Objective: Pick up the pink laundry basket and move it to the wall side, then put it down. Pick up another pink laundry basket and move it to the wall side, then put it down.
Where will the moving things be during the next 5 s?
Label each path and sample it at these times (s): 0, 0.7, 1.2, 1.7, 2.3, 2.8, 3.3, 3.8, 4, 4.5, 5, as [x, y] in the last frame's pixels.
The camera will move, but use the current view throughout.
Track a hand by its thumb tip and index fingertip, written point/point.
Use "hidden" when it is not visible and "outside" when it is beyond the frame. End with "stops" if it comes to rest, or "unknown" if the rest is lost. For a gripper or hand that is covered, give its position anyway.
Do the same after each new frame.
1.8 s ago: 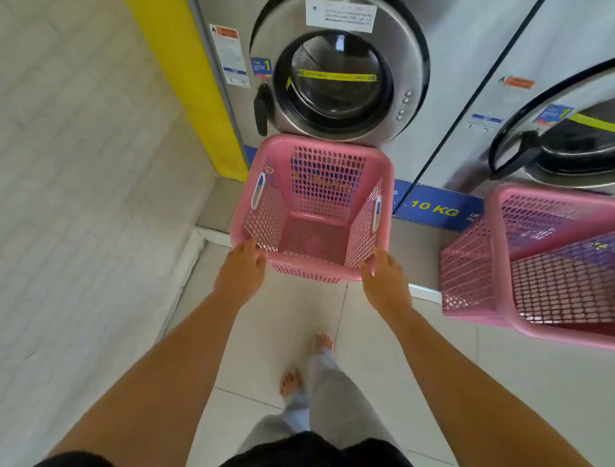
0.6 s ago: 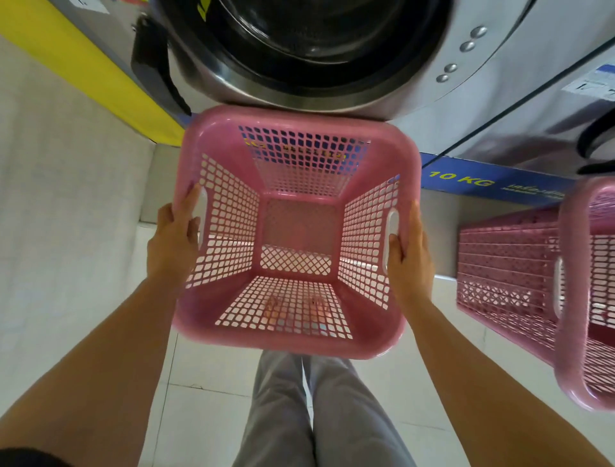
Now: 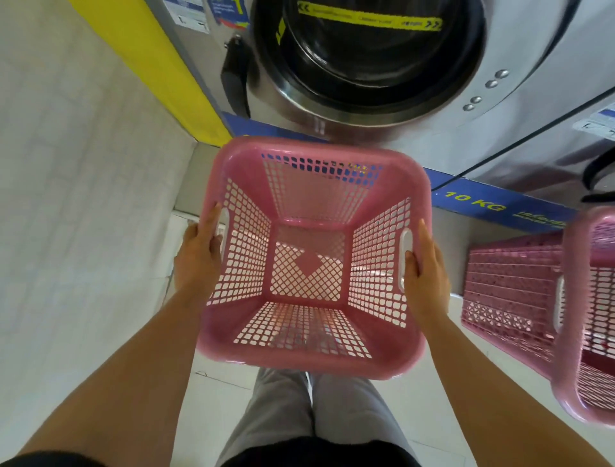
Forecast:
pink square laundry basket: [313, 258] [237, 322] [164, 435] [155, 458] [155, 435] [164, 420] [142, 427] stops
left hand: [218, 235]/[217, 202] [97, 406]/[74, 374] outside outside outside outside outside outside outside outside [600, 466]/[563, 416]
right hand: [412, 256]/[423, 222] [298, 291]/[289, 257] [151, 422]/[122, 397] [99, 455]/[63, 448] [104, 437]/[78, 429] [114, 428]/[85, 420] [110, 462]/[95, 438] outside/[178, 450] outside/[267, 450] outside outside

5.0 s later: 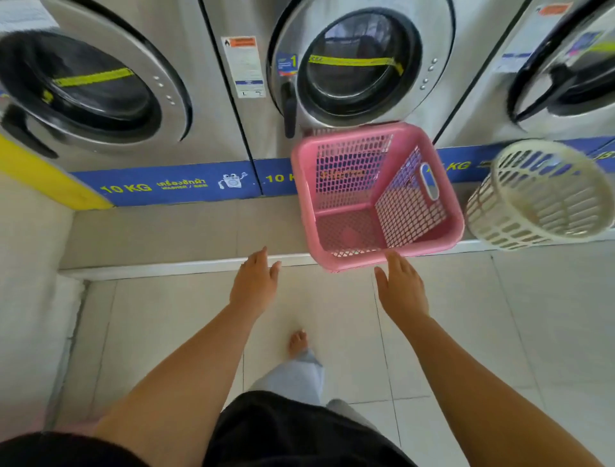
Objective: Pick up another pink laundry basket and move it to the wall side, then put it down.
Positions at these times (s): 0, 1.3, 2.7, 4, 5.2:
pink square laundry basket: [373, 197] [351, 241] [147, 373] outside outside
left hand: [276, 262]/[263, 248] [313, 198]/[293, 185] outside outside outside
right hand: [380, 269]/[389, 251] [434, 176]/[435, 150] [130, 330]/[110, 291] outside outside

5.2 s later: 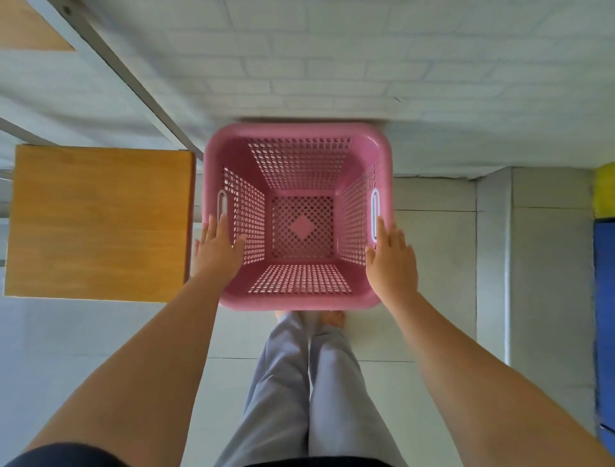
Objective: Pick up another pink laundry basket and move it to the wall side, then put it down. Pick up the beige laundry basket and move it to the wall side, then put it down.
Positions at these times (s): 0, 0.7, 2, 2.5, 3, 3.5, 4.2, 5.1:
left hand: [242, 235]/[221, 212] [302, 327]/[286, 283] outside outside outside outside outside outside
right hand: [369, 247]/[383, 219] [451, 361]/[475, 320] outside outside outside outside outside outside

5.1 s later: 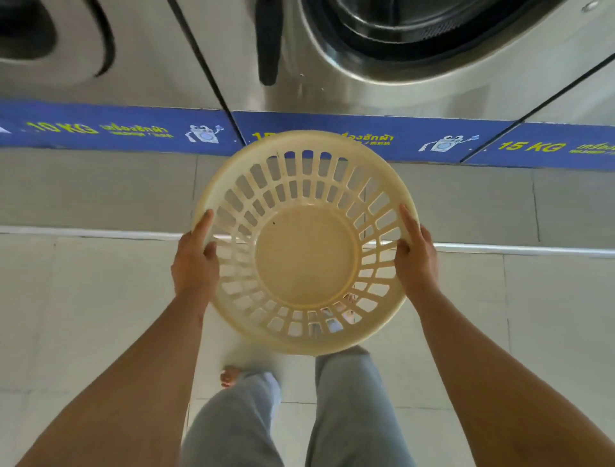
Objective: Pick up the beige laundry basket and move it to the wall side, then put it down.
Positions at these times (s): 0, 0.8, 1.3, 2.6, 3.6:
beige round laundry basket: [306, 245] outside outside outside outside
left hand: [204, 245]/[200, 214] outside outside outside outside
right hand: [404, 245]/[399, 207] [49, 305]/outside outside outside outside

